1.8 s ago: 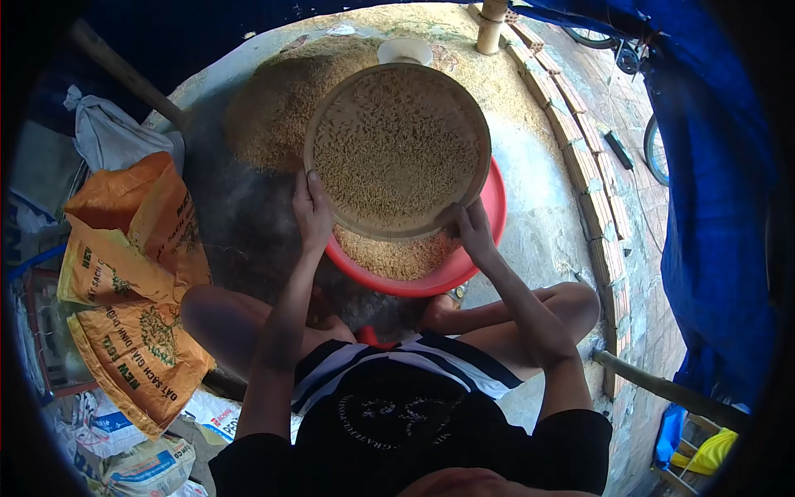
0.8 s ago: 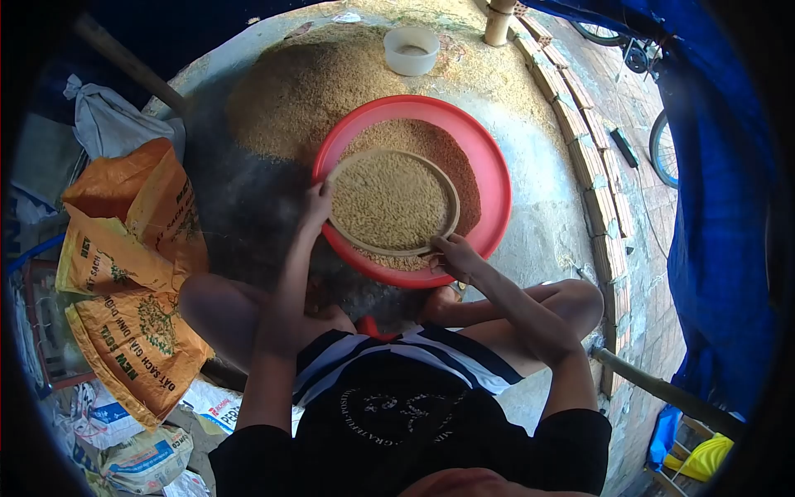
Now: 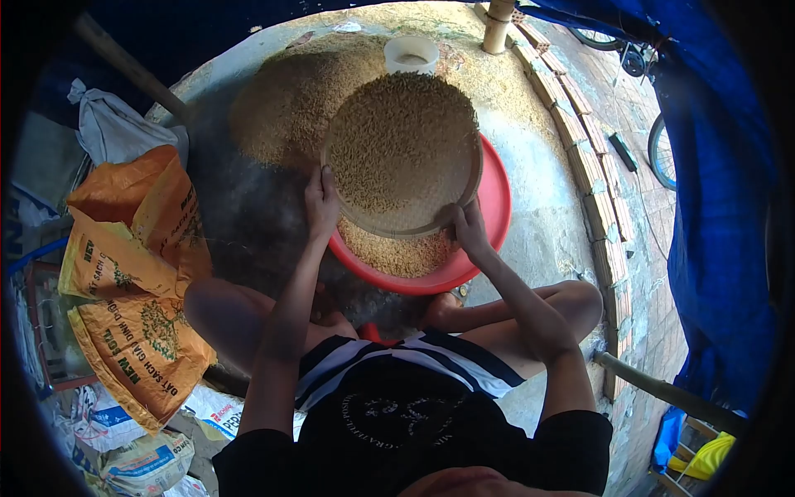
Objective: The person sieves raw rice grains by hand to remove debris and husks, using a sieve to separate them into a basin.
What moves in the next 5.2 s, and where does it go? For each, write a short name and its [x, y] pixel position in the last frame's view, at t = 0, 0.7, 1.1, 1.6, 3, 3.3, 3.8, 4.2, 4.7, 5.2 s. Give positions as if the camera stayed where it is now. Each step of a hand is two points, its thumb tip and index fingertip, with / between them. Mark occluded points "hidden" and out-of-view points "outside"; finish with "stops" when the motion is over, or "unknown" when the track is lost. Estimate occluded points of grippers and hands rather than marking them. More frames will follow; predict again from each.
round beige sieve: [402, 159] [396, 198] [401, 147] [401, 163] [408, 191] [401, 214] [402, 200] [402, 180] [403, 152] [402, 155]
left hand: [328, 173]/[331, 173] [334, 196]/[335, 198] [315, 167]/[322, 162] [323, 174]/[332, 177] [339, 183]/[342, 187] [340, 195]/[342, 200] [344, 194]/[341, 196] [335, 184]/[339, 185] [322, 171]/[330, 173] [322, 176]/[327, 176]
right hand: [458, 206]/[456, 200] [444, 227]/[441, 228] [462, 204]/[459, 200] [463, 214]/[458, 210] [461, 223]/[451, 231] [443, 249]/[434, 260] [449, 231]/[445, 240] [453, 213]/[453, 213] [466, 207]/[462, 204] [464, 210]/[461, 202]

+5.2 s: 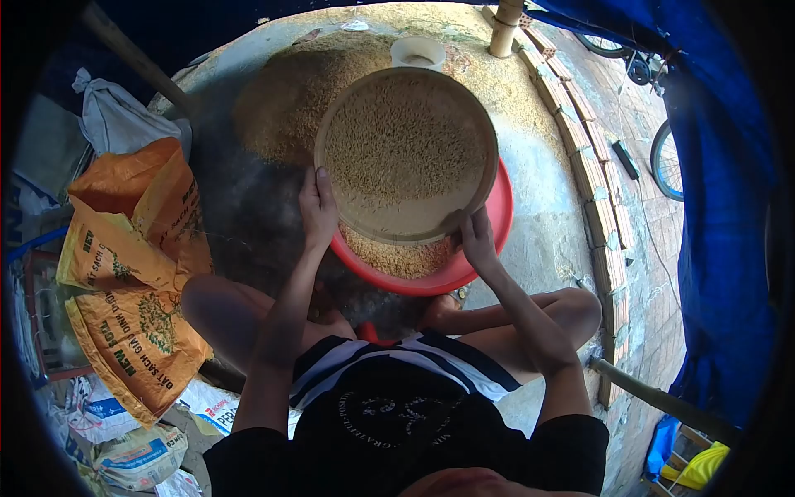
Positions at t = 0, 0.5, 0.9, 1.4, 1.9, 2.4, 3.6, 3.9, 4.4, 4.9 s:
round beige sieve: [406, 155] [403, 183] [404, 195] [406, 167] [408, 179] [392, 204] [408, 156] [404, 204] [401, 199] [410, 164]
left hand: [326, 174]/[330, 174] [337, 183]/[337, 186] [339, 191]/[340, 195] [336, 175]/[341, 176] [341, 180]/[342, 183] [331, 193]/[335, 196] [330, 173]/[334, 169] [344, 196]/[343, 201] [339, 191]/[340, 191] [334, 175]/[338, 174]
right hand: [466, 213]/[464, 204] [457, 221]/[453, 220] [453, 225]/[450, 225] [463, 210]/[460, 205] [462, 217]/[455, 219] [440, 228]/[435, 237] [462, 210]/[461, 204] [451, 229]/[447, 230] [452, 227]/[448, 226] [458, 215]/[455, 211]

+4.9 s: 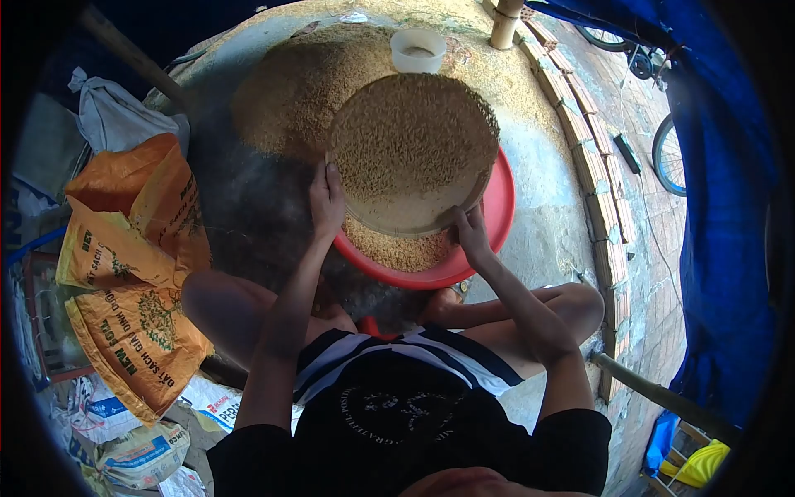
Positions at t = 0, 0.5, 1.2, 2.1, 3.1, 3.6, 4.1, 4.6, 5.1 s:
round beige sieve: [411, 157] [412, 145] [407, 160] [406, 208] [408, 183] [406, 167] [400, 177] [405, 178] [430, 152]
left hand: [334, 168]/[338, 167] [330, 164]/[334, 161] [333, 173]/[336, 167] [347, 197]/[344, 202] [341, 180]/[342, 180] [334, 180]/[337, 175] [328, 184]/[333, 187] [337, 184]/[338, 184] [346, 192]/[331, 174]
right hand: [460, 208]/[457, 204] [465, 204]/[463, 199] [457, 210]/[456, 205] [451, 232]/[446, 234] [449, 227]/[448, 223] [457, 222]/[454, 214] [449, 214]/[448, 208] [457, 211]/[451, 210] [458, 198]/[453, 197]

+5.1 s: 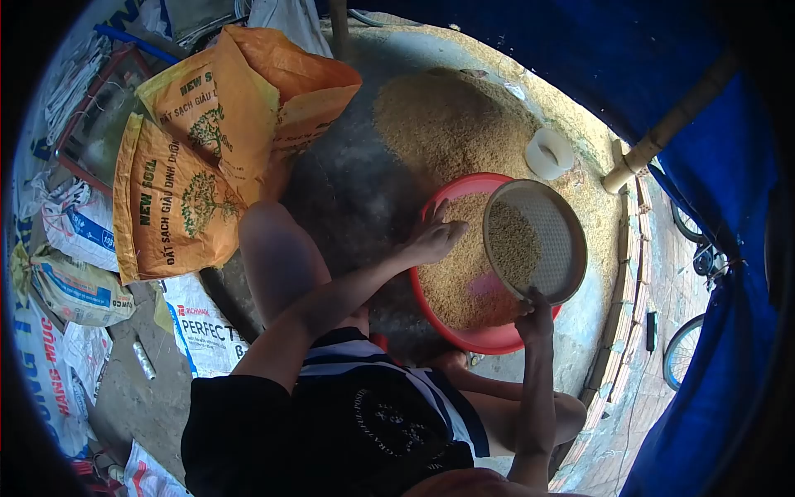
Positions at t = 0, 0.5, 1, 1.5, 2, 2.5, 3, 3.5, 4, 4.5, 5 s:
round beige sieve: [535, 242] [526, 183] [359, 27] [231, 21] [508, 109] [540, 261] [511, 257] [498, 256] [483, 261] [480, 268] [472, 270]
orange woven sack: [255, 106] [255, 106] [249, 110] [243, 108] [233, 118] [259, 106] stops
left hand: [462, 230]/[455, 207] [315, 84]/[333, 64] [223, 133]/[229, 124] [212, 117]/[214, 103] [171, 76]/[163, 69] [432, 110]/[437, 88] [431, 214]/[423, 199] [430, 213]/[419, 210] stops
right hand: [533, 289]/[530, 286] [551, 232]/[546, 227] [402, 56]/[408, 59] [285, 36]/[287, 22] [543, 151]/[543, 152] [566, 276]/[563, 272] [545, 263]/[540, 262] [538, 264]/[527, 271] [519, 269]/[508, 279] [515, 279]/[503, 289] [508, 288]/[497, 290]

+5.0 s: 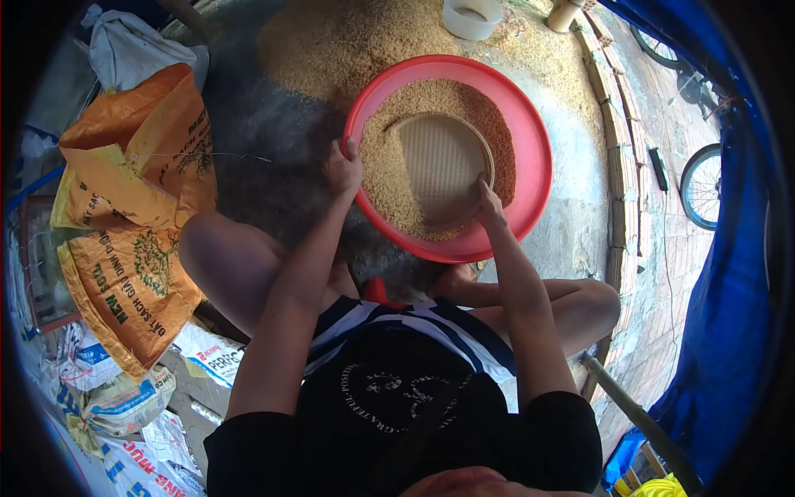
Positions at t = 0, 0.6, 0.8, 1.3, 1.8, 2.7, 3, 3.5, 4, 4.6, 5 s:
round beige sieve: [436, 170] [457, 159] [446, 151] [473, 139] [451, 153] [443, 149] [447, 144] [468, 115] [458, 139] [450, 154] [444, 185]
left hand: [353, 139]/[344, 143] [352, 139]/[344, 142] [354, 140]/[345, 144] [358, 139]/[342, 135] [382, 127]/[379, 132] [371, 126]/[367, 130] [372, 124]/[377, 126] [367, 106]/[377, 109] [378, 119]/[381, 125] [381, 128]/[377, 137] [384, 151]/[379, 157]
right hand: [483, 175]/[473, 179] [505, 176]/[492, 179] [490, 175]/[475, 173] [525, 153]/[515, 154] [513, 170]/[499, 176] [504, 183]/[509, 186] [505, 182]/[509, 181] [528, 180]/[532, 178] [515, 186]/[517, 187] [505, 191]/[504, 199] [490, 218]/[490, 228]

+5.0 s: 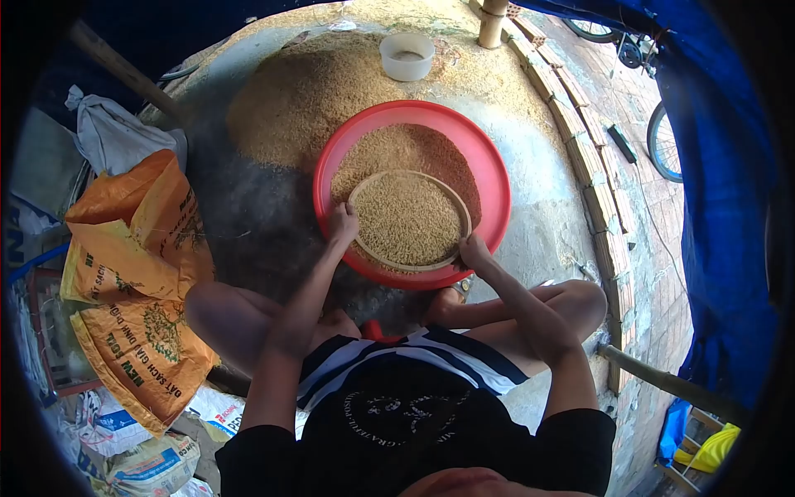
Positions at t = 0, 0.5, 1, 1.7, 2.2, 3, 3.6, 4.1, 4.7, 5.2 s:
round beige sieve: [409, 220] [406, 200] [399, 175] [401, 188] [399, 158] [402, 198] [406, 202] [410, 209] [408, 196] [403, 162]
left hand: [349, 201]/[347, 208] [344, 184]/[343, 189] [331, 172]/[336, 175] [334, 181]/[337, 183] [324, 160]/[332, 163] [340, 187]/[340, 192] [342, 187]/[342, 193] [347, 192]/[346, 196] [352, 183]/[347, 180] [326, 164]/[330, 158]
right hand: [458, 239]/[461, 248] [459, 222]/[462, 226] [459, 205]/[464, 198] [458, 209]/[464, 206] [465, 194]/[466, 190] [458, 216]/[461, 218] [461, 219]/[465, 222] [465, 227]/[462, 237] [455, 227]/[450, 231] [461, 206]/[466, 203]

